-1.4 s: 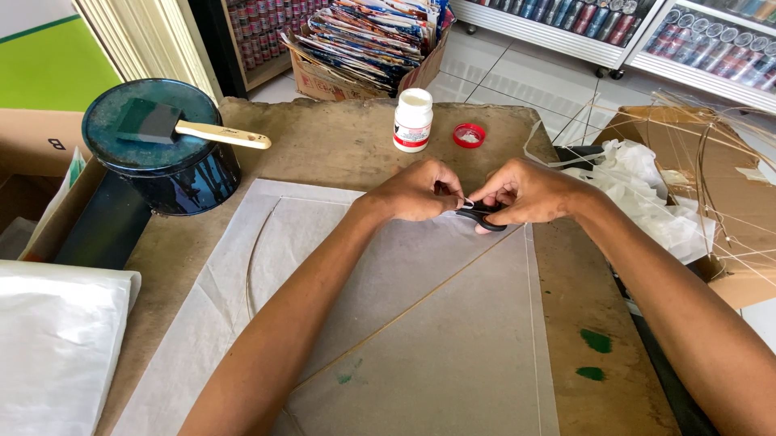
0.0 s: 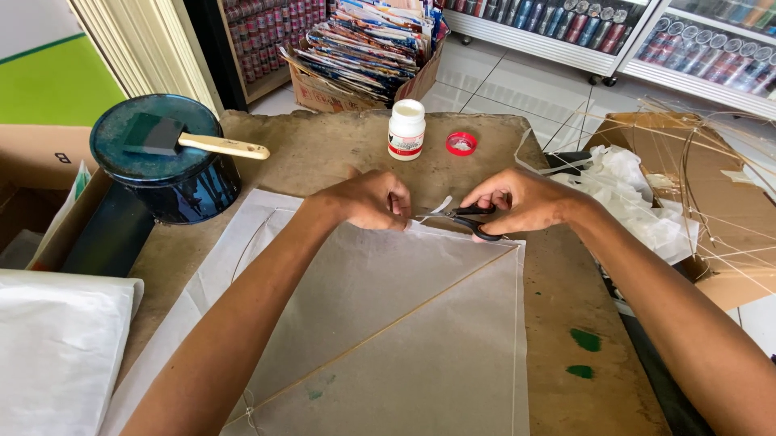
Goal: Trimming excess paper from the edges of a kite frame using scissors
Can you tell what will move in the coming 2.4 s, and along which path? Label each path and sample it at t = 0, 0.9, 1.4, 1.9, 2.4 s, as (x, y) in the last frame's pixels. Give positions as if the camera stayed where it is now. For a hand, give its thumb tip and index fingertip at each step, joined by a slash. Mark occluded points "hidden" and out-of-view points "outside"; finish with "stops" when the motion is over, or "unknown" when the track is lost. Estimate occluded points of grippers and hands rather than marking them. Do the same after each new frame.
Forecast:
left hand: (406, 230)/(408, 225) (412, 212)/(417, 209) (395, 212)/(403, 205) stops

